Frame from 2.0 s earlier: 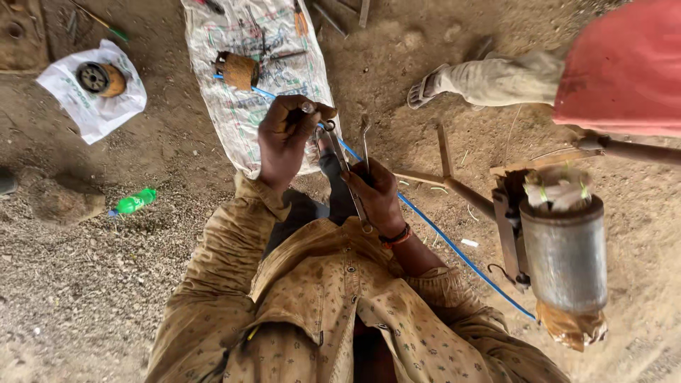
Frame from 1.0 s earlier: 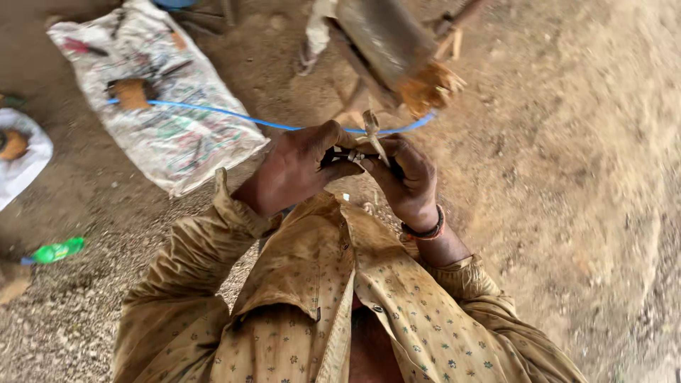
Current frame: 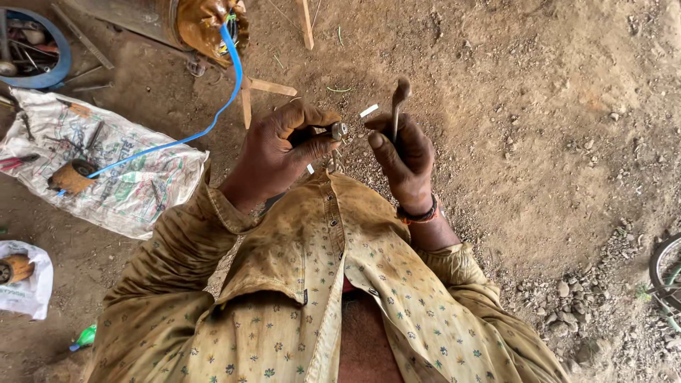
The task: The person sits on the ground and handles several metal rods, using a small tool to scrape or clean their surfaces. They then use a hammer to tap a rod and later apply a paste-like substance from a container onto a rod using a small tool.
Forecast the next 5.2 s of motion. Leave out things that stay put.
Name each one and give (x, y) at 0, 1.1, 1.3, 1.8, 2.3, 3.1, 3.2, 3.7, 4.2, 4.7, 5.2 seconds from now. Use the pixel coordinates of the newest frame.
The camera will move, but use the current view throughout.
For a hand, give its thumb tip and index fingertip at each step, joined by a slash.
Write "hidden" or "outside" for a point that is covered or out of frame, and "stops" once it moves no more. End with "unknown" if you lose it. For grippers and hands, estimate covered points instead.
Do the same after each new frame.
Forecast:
long steel ring spanner: (337, 134) (188, 168) (180, 168) (174, 184) (161, 182) (117, 197) (109, 199) (84, 210) (70, 225) (39, 222) (24, 191)
offset steel ring spanner: (396, 119) (221, 178) (210, 175) (187, 128) (165, 119) (175, 134) (195, 122) (197, 150) (147, 175) (129, 183) (60, 169)
small bolt with nut: (335, 130) (200, 107) (194, 103) (201, 111) (195, 114) (182, 141) (174, 143) (159, 163) (136, 181) (110, 193) (90, 141)
left hand: (329, 142)/(325, 125) (197, 117)/(190, 115) (190, 115)/(181, 109) (197, 124)/(186, 117) (195, 128)/(183, 117) (178, 153)/(159, 143) (173, 158)/(152, 148) (153, 180)/(134, 167) (130, 201)/(108, 191) (109, 209)/(87, 199) (86, 158)/(77, 153)
right hand: (376, 136)/(368, 124) (232, 174)/(224, 161) (227, 177)/(221, 165) (255, 131)/(241, 125) (225, 116)/(202, 92) (230, 135)/(228, 113) (243, 123)/(245, 106) (246, 146)/(268, 139) (216, 171)/(245, 165) (204, 182)/(228, 174) (185, 176)/(180, 164)

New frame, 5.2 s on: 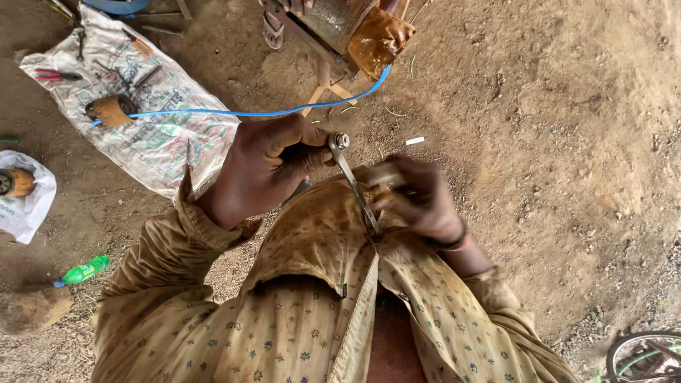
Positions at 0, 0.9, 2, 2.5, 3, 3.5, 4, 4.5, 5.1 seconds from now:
long steel ring spanner: (354, 186) (352, 170) hidden hidden outside stops
offset steel ring spanner: (388, 178) (363, 190) hidden hidden outside stops
small bolt with nut: (340, 140) (334, 98) hidden hidden hidden hidden hidden hidden hidden
left hand: (331, 153)/(324, 146) (342, 106)/(337, 102) unknown
right hand: (390, 190)/(380, 176) (368, 195)/(366, 187) outside outside outside outside outside outside outside

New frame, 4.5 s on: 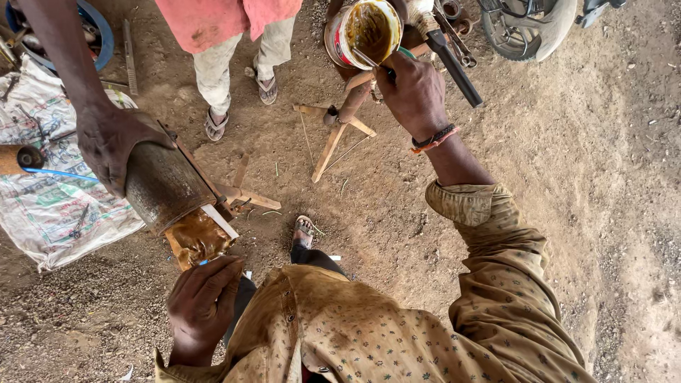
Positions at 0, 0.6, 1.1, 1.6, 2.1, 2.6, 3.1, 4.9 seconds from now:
thin steel rod tool: (372, 63) (373, 64) (370, 60) (371, 60) (305, 154) (220, 248) (229, 247) (224, 252)
left hand: (242, 271)/(239, 263) (237, 276)/(232, 267) (236, 280)/(231, 273) (237, 282)/(233, 275) (253, 263)/(254, 250) (218, 253)/(225, 253) (222, 271)/(201, 244) (197, 237)/(189, 234)
right hand: (380, 66)/(386, 66) (376, 71)/(384, 66) (379, 65)/(381, 81) (380, 70)/(379, 82) (322, 168)/(307, 173) (234, 279)/(235, 277) (238, 257)/(240, 258) (229, 264)/(236, 269)

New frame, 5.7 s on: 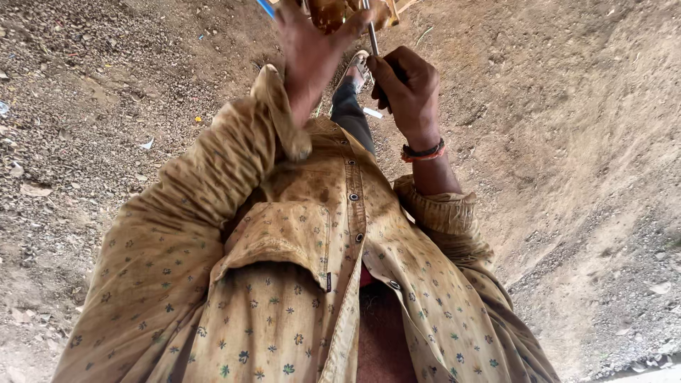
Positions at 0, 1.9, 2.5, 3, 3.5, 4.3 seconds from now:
thin steel rod tool: (372, 37) (311, 60) (313, 46) (312, 48) (309, 44) (313, 51)
hammer with white wrapped head and black handle: hidden hidden (420, 24) (438, 14) outside (524, 1)
left hand: (361, 16)/outside (320, 40)/(341, 48) (322, 34)/(354, 61) (314, 40)/(355, 64) (316, 38)/(356, 62) (322, 31)/(358, 45)
right hand: (375, 62)/(376, 76) outside (422, 62)/(431, 43) (445, 52)/(450, 37) (478, 41)/(491, 14) (479, 37)/(482, 22)

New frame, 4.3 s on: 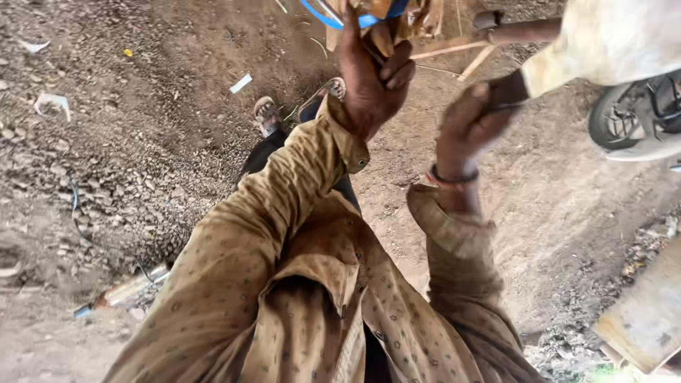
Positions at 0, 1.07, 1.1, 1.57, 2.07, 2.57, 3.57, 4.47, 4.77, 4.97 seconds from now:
thin steel rod tool: (335, 18) (304, 75) (298, 83) (264, 43) outside (379, 26) (392, 22) (365, 5) outside outside
hammer with white wrapped head and black handle: (530, 80) (651, 191) (665, 196) outside hidden hidden hidden hidden hidden hidden
left hand: (353, 5)/(385, 37) (318, 66)/(345, 87) (313, 72)/(346, 93) (288, 31)/(308, 62) outside (379, 19)/outside (390, 26)/outside outside outside (335, 2)/outside
right hand: (484, 93)/(488, 83) (601, 185)/(602, 176) (616, 190)/(620, 180) outside (574, 86)/(631, 64) (399, 37)/outside (404, 35)/outside (380, 27)/outside (386, 39)/outside (412, 57)/(427, 30)

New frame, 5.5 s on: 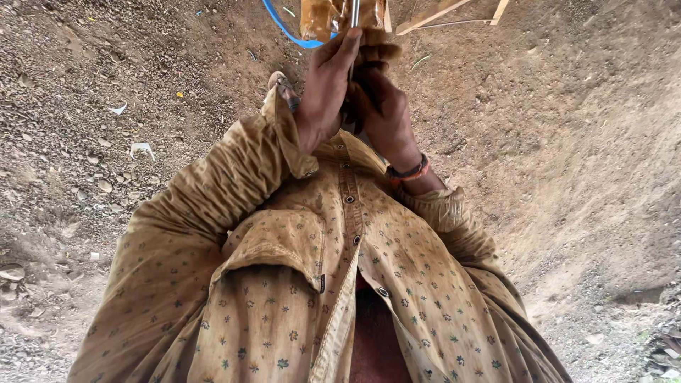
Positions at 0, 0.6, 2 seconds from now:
thin steel rod tool: (354, 27) (363, 30) (377, 40)
left hand: (351, 35)/(379, 40) (345, 58)/(353, 82) (363, 39)/(375, 13)
right hand: (354, 84)/(349, 76) (365, 47)/(366, 56) (389, 51)/(363, 59)

